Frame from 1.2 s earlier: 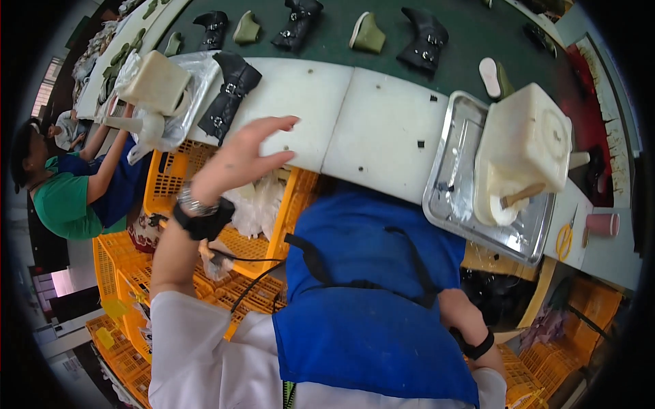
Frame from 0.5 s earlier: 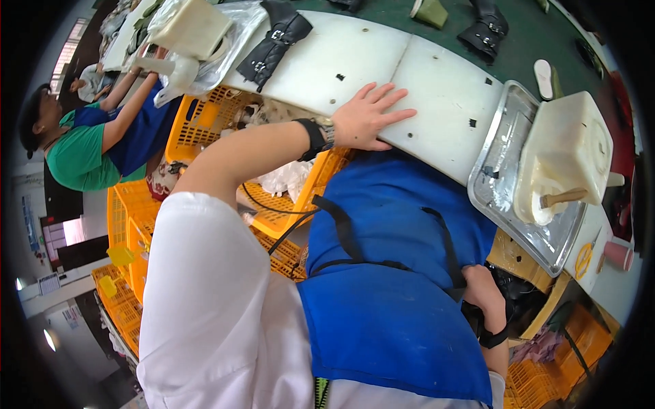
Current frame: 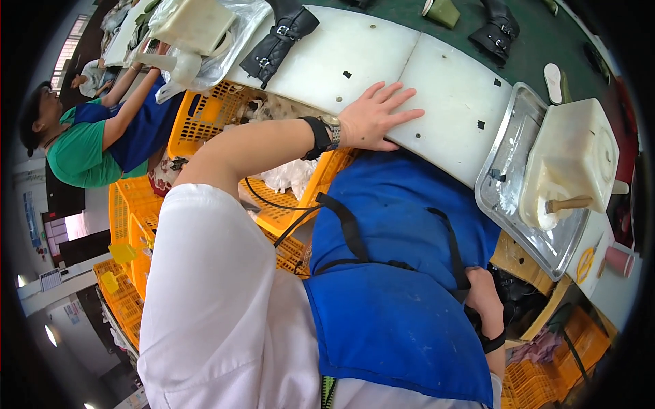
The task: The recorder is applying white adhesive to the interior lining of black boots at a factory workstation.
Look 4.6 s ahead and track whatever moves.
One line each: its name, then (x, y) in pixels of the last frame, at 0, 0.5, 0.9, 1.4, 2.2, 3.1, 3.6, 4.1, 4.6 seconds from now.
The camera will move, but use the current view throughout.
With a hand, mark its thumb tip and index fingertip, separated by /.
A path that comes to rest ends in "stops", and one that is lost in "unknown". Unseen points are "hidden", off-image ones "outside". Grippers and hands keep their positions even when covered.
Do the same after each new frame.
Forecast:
right hand: (470, 286)/(464, 280) (471, 285)/(468, 282) (475, 278)/(472, 272) (414, 303)/(421, 298) (417, 302)/(427, 299) (461, 292)/(463, 290) (474, 267)/(475, 267) (490, 294)/(493, 290) (494, 293)/(486, 297)

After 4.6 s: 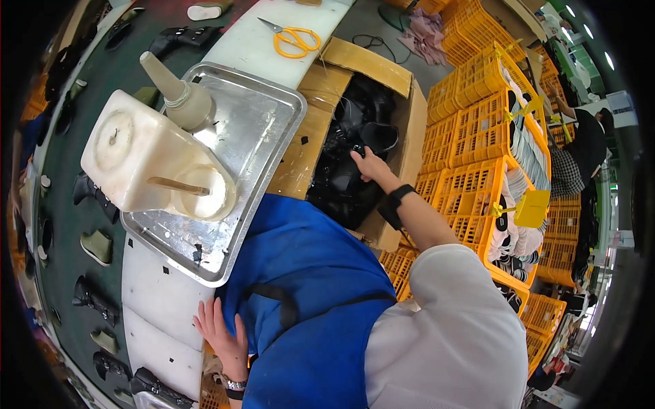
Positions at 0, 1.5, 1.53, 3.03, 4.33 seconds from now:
black buckled boot upper: (346, 174) (370, 185) (373, 185) (157, 295) (170, 290)
black buckled boot upper: hidden hidden hidden (343, 189) (411, 193)
left hand: (234, 317)/(213, 299) (270, 289)/(269, 283) (269, 288)/(268, 283) (177, 323)/(170, 310) (198, 329)/(191, 310)
right hand: (354, 156)/(362, 160) (390, 178)/(397, 183) (391, 179)/(398, 184) (347, 177)/(342, 170) (484, 158)/(472, 145)

